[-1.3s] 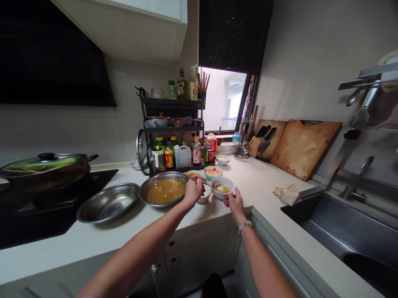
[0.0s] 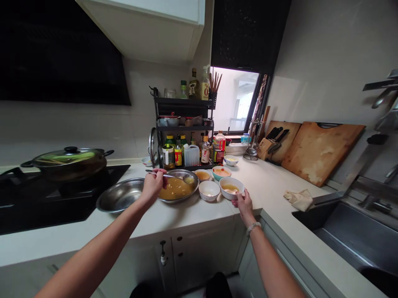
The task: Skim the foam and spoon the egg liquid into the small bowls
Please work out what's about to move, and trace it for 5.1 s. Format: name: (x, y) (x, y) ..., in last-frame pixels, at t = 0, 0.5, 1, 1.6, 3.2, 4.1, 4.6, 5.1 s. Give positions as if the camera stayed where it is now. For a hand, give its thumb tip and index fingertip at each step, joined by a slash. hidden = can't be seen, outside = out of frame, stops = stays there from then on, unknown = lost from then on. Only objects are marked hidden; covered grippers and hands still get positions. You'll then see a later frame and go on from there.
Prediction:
metal ladle: (175, 176) (177, 177) (222, 182) (219, 184) (177, 186) (237, 185) (245, 187) (245, 186)
left hand: (164, 173)/(166, 172) (172, 181)/(175, 181) (218, 184)/(222, 185) (209, 177)/(210, 177) (180, 183)/(184, 183) (233, 189)/(235, 182) (198, 212)/(201, 213) (180, 202)/(180, 198)

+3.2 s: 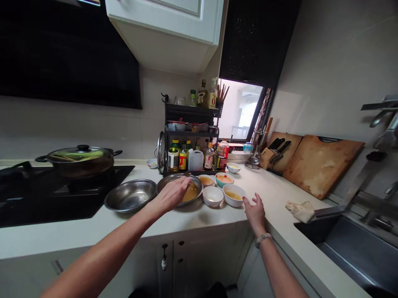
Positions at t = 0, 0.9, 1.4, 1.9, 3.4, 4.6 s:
metal ladle: (185, 189) (241, 192) (249, 195) (249, 194) (197, 184) hidden
left hand: (188, 186)/(192, 187) (238, 196)/(240, 189) (202, 217)/(205, 217) (185, 206)/(186, 202) (166, 197)/(164, 205) (166, 197)/(164, 205)

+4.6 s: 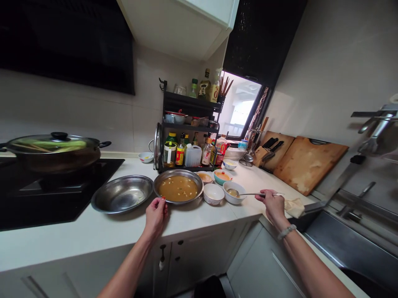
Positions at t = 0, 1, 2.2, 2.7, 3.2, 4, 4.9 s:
metal ladle: hidden (206, 179) (248, 195) (249, 192) (226, 180) (244, 185) (248, 195)

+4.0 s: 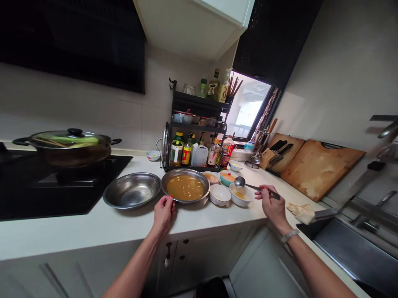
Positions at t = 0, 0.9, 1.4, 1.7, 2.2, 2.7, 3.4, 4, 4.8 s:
metal ladle: (252, 187) (256, 197) (257, 191) (240, 183) (213, 180) (254, 193) (254, 196) (256, 191) (215, 184)
right hand: (262, 186)/(259, 186) (273, 193)/(275, 195) (276, 188)/(278, 189) (258, 179)/(259, 180) (223, 188)/(219, 186) (259, 193)/(258, 193) (271, 191)/(274, 193) (273, 185)/(277, 188) (223, 192)/(220, 190)

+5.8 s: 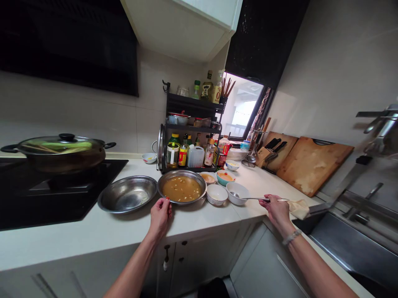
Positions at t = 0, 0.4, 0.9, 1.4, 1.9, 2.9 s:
metal ladle: (251, 198) (254, 194) (227, 183) (225, 181) (255, 197) (260, 203)
left hand: (170, 197)/(168, 205) (170, 197)/(168, 205) (170, 197)/(168, 204) (226, 217)/(224, 223) (238, 195)/(236, 196) (241, 200)/(232, 194)
right hand: (265, 192)/(268, 195) (270, 188)/(273, 190) (240, 176)/(241, 177) (236, 187)/(232, 185) (263, 201)/(259, 201) (268, 204)/(263, 205)

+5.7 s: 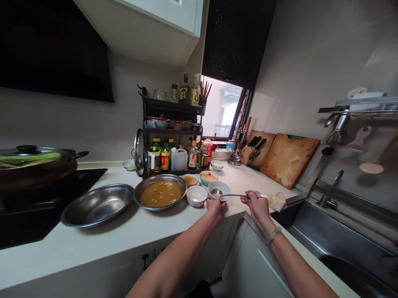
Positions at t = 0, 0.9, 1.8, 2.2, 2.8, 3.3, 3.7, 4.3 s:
metal ladle: (234, 195) (221, 184) (214, 173) (214, 178) (216, 173) (191, 179) (194, 174) (211, 175)
left hand: (221, 193)/(215, 193) (147, 214)/(149, 213) (144, 203)/(144, 211) stops
right hand: (246, 190)/(248, 191) (237, 179)/(239, 181) (221, 170)/(219, 171) (222, 175)/(220, 175) (227, 169)/(228, 169) (199, 174)/(199, 175) (202, 180)/(200, 178) (216, 173)/(214, 174)

